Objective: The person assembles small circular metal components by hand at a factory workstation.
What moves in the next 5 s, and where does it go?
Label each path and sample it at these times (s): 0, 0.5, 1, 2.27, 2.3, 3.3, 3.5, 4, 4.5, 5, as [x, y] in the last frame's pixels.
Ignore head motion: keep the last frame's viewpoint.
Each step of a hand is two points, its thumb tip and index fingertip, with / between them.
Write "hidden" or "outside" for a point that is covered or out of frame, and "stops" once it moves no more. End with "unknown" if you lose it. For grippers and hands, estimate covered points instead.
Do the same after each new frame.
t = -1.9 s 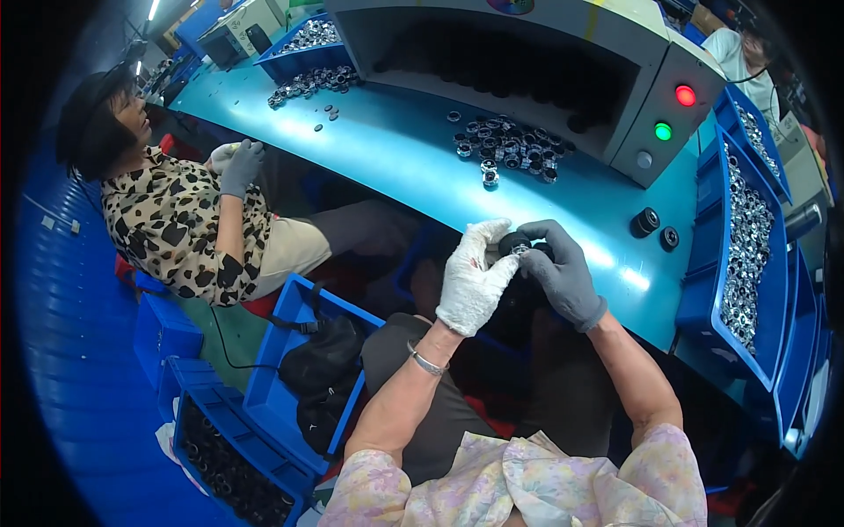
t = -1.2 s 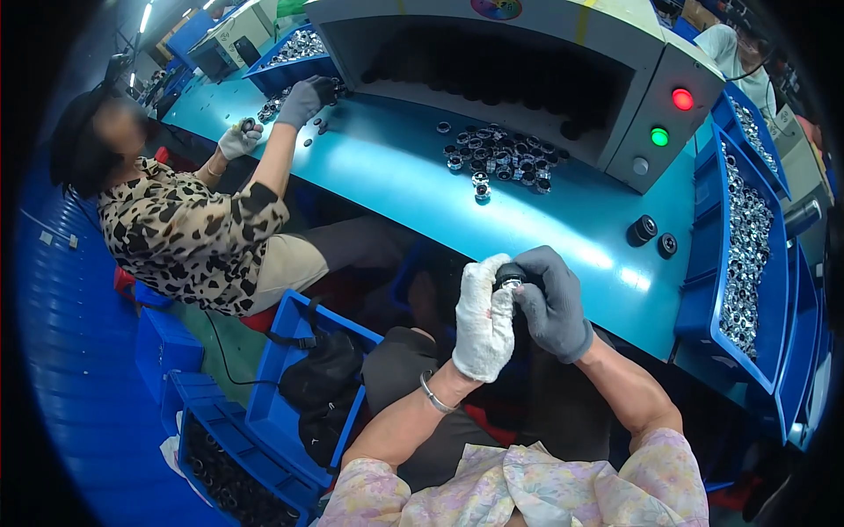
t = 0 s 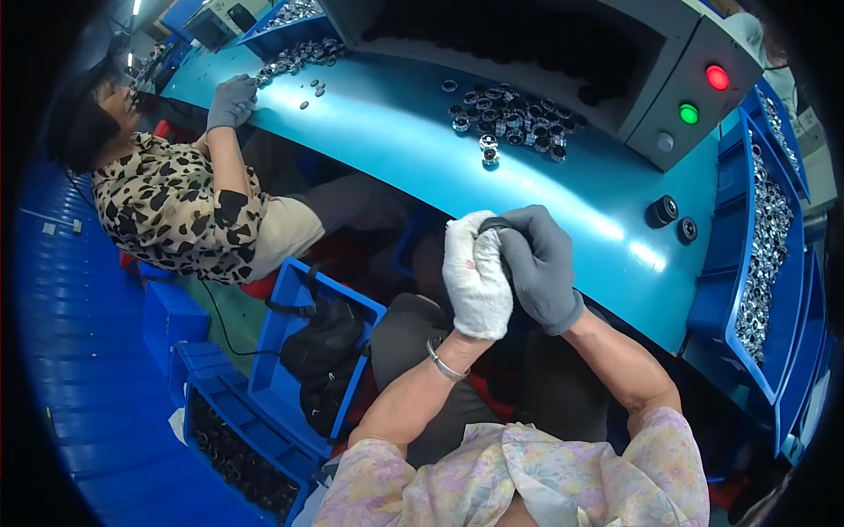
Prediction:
black rubber toy tire: [496, 227] [519, 241] [513, 258] [509, 247] [507, 249] [484, 276] [488, 273] [477, 276] [474, 278] [480, 296]
chrome wheel hub: hidden hidden hidden [511, 255] [509, 256] [484, 276] [486, 274] [477, 276] [474, 281] [478, 296]
left hand: [492, 234]/[491, 219] [517, 251]/[512, 230] [506, 261]/[505, 241] [507, 255]/[508, 238] [504, 256]/[505, 240] [469, 253]/[480, 240] [474, 267]/[485, 250] [453, 262]/[469, 241] [468, 282]/[471, 274] [473, 296]/[475, 305]
right hand: [503, 239]/[504, 230] [535, 255]/[533, 227] [520, 264]/[518, 250] [521, 262]/[516, 239] [519, 263]/[514, 240] [479, 307]/[483, 260] [479, 306]/[487, 258] [473, 304]/[479, 258] [495, 280]/[487, 294] [527, 268]/[511, 283]

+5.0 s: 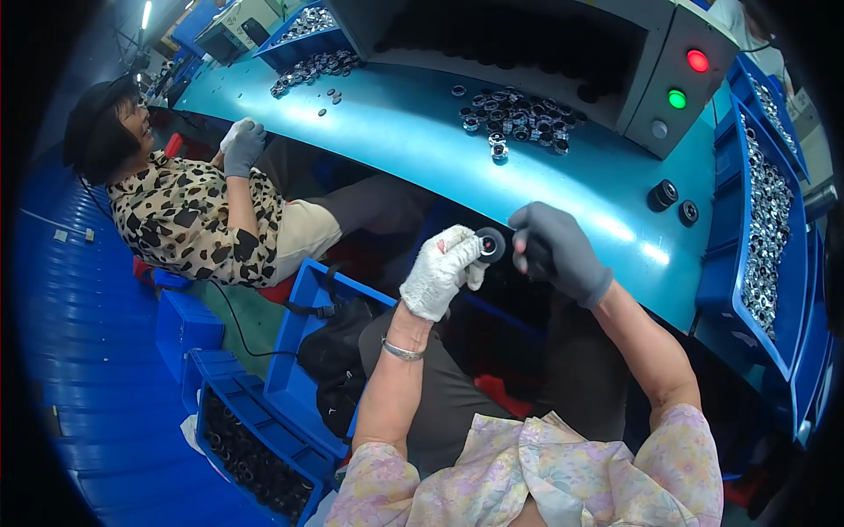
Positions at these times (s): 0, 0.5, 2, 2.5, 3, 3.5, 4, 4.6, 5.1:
black rubber toy tire: hidden hidden [523, 201] [541, 208] [542, 211] [542, 212] [544, 196] [550, 225] [545, 228]
chrome wheel hub: hidden hidden [561, 178] [550, 214] [546, 216] [543, 218] hidden hidden [547, 232]
left hand: [484, 244]/[486, 254] [509, 224]/[532, 241] [516, 201]/[521, 209] [537, 213]/[542, 212] [548, 219]/[546, 211] [541, 224]/[535, 197] [539, 207]/[536, 188] [549, 230]/[547, 215] [543, 227]/[545, 217]
right hand: [528, 215]/[516, 233] [545, 209]/[541, 191] [564, 189]/[565, 167] [552, 233]/[553, 207] [554, 233]/[553, 203] [549, 225]/[543, 200] [545, 207]/[543, 198] [558, 231]/[553, 218] [559, 234]/[555, 217]

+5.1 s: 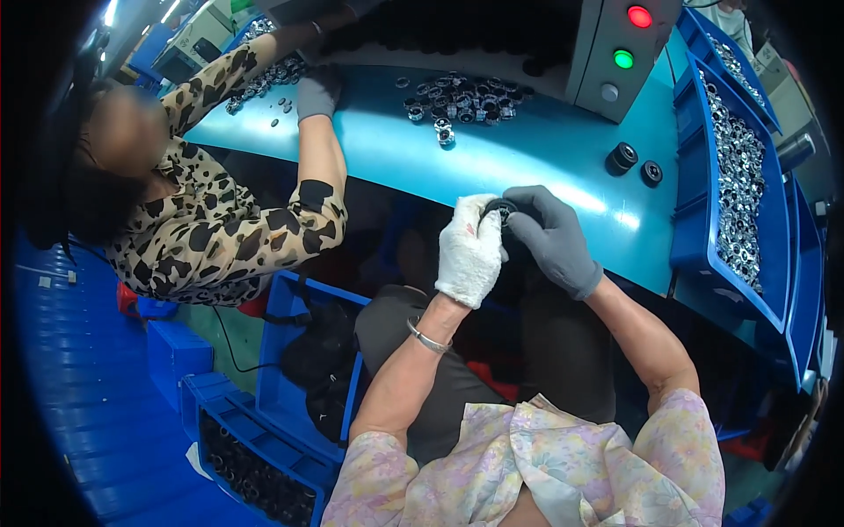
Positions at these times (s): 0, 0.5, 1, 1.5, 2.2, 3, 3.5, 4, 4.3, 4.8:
black rubber toy tire: [500, 213] [508, 213] [514, 224] [514, 231] [508, 238] [496, 243] [496, 222] [477, 258] hidden hidden
chrome wheel hub: [502, 217] [511, 218] [515, 224] [516, 229] [509, 235] [496, 243] [499, 222] [480, 259] hidden hidden
black rubber toy tire: hidden hidden hidden hidden hidden hidden hidden hidden [420, 231] [439, 218]
left hand: [497, 213]/[499, 201] [508, 214]/[509, 208] [508, 214]/[512, 230] [503, 207]/[516, 227] [496, 217]/[503, 240] [477, 204]/[499, 242] [484, 221]/[486, 217] [435, 221]/[452, 232] [417, 220]/[423, 207] [428, 215]/[432, 197]
right hand: [515, 218]/[510, 200] [524, 215]/[515, 200] [528, 222]/[508, 205] [528, 229]/[507, 213] [522, 232]/[505, 225] [504, 268]/[487, 225] [511, 195]/[499, 237] [481, 248]/[492, 253] [471, 244]/[493, 240] [512, 64]/[506, 57]

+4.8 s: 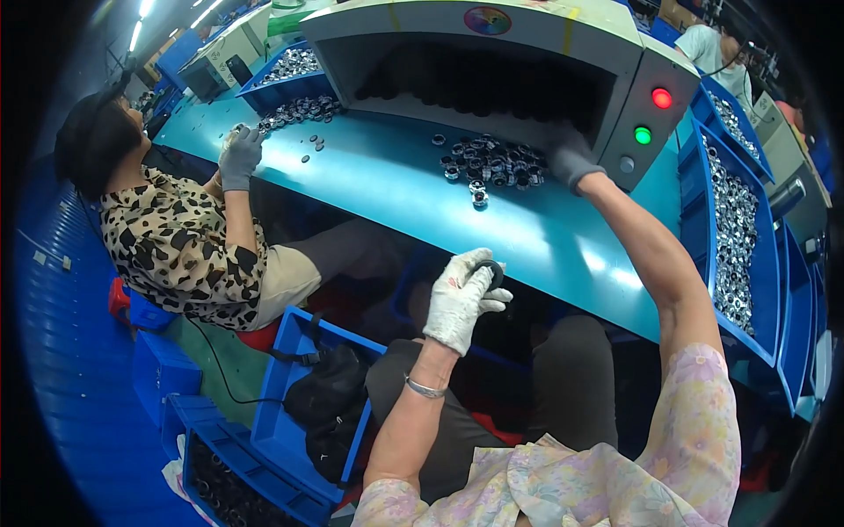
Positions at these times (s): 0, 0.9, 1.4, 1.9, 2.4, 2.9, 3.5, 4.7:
black rubber toy tire: [489, 274] [488, 260] [505, 251] [530, 255] [530, 250] [539, 258] [550, 250] [531, 277]
chrome wheel hub: hidden hidden [551, 193] [542, 254] [541, 259] [540, 264] hidden [531, 277]
left hand: [482, 271]/[482, 256] [476, 254]/[482, 247] [497, 251]/[497, 241] [521, 254]/[518, 240] [540, 258]/[530, 240] [538, 269]/[533, 243] [541, 254]/[540, 238] [519, 265]/[523, 255]
right hand: [547, 144]/[541, 138] [551, 168]/[544, 156] [557, 199]/[550, 189] [546, 266]/[542, 245] [540, 269]/[541, 250] [545, 269]/[546, 248] [554, 256]/[551, 243] [536, 294]/[527, 262]

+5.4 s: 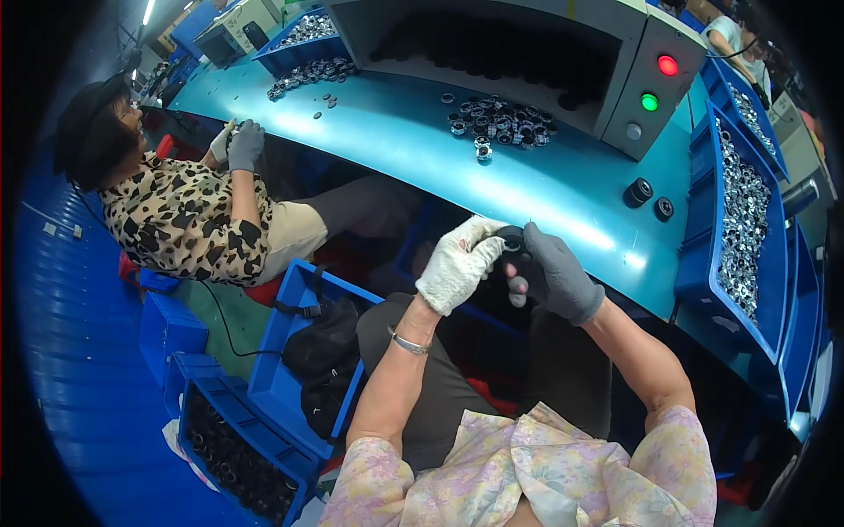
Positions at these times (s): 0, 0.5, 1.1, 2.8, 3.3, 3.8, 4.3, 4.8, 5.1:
black rubber toy tire: [510, 241] [492, 301] hidden hidden hidden hidden hidden hidden hidden
chrome wheel hub: [512, 244] [492, 303] hidden hidden hidden hidden hidden hidden hidden
left hand: [503, 239]/[510, 231] [486, 296]/[488, 310] [564, 386]/[560, 377] outside outside [740, 436]/[741, 429] [621, 239]/[629, 221] [460, 124]/[456, 118] [454, 127]/[450, 124]
right hand: [528, 225]/[500, 246] [514, 284]/[511, 306] [654, 324]/[658, 322] [607, 322]/[611, 323] [636, 315]/[637, 312] [672, 274]/[672, 272] [634, 234]/[633, 231] [532, 74]/[541, 62] [528, 67]/[546, 55]

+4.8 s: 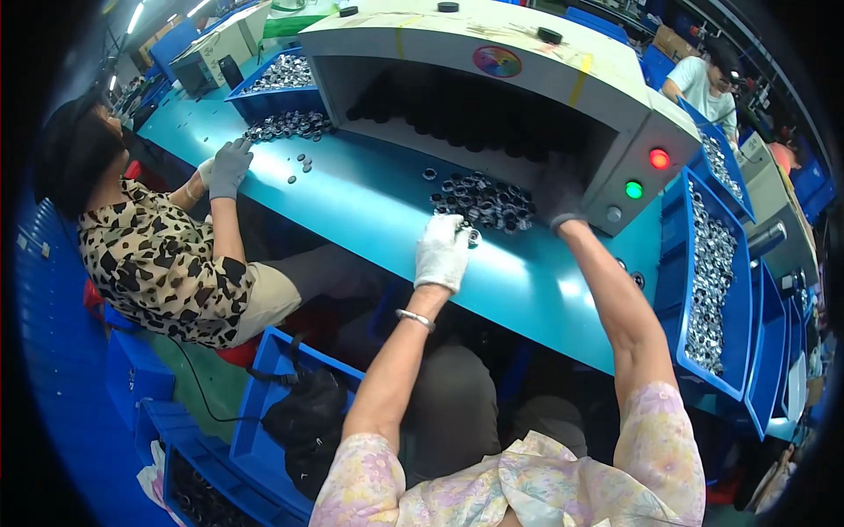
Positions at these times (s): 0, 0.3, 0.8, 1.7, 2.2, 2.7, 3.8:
left hand: [473, 234]/[468, 226] [467, 241]/[463, 236] [460, 250]/[456, 248] [476, 224]/[472, 226] [481, 222]/[478, 224] [487, 221]/[484, 221] [484, 258]/[519, 267]
right hand: [545, 176]/[555, 162] [539, 161]/[557, 147] [531, 161]/[549, 150] [534, 150]/[544, 137] [527, 145]/[536, 139] [540, 128]/[548, 131] [516, 302]/[515, 294]

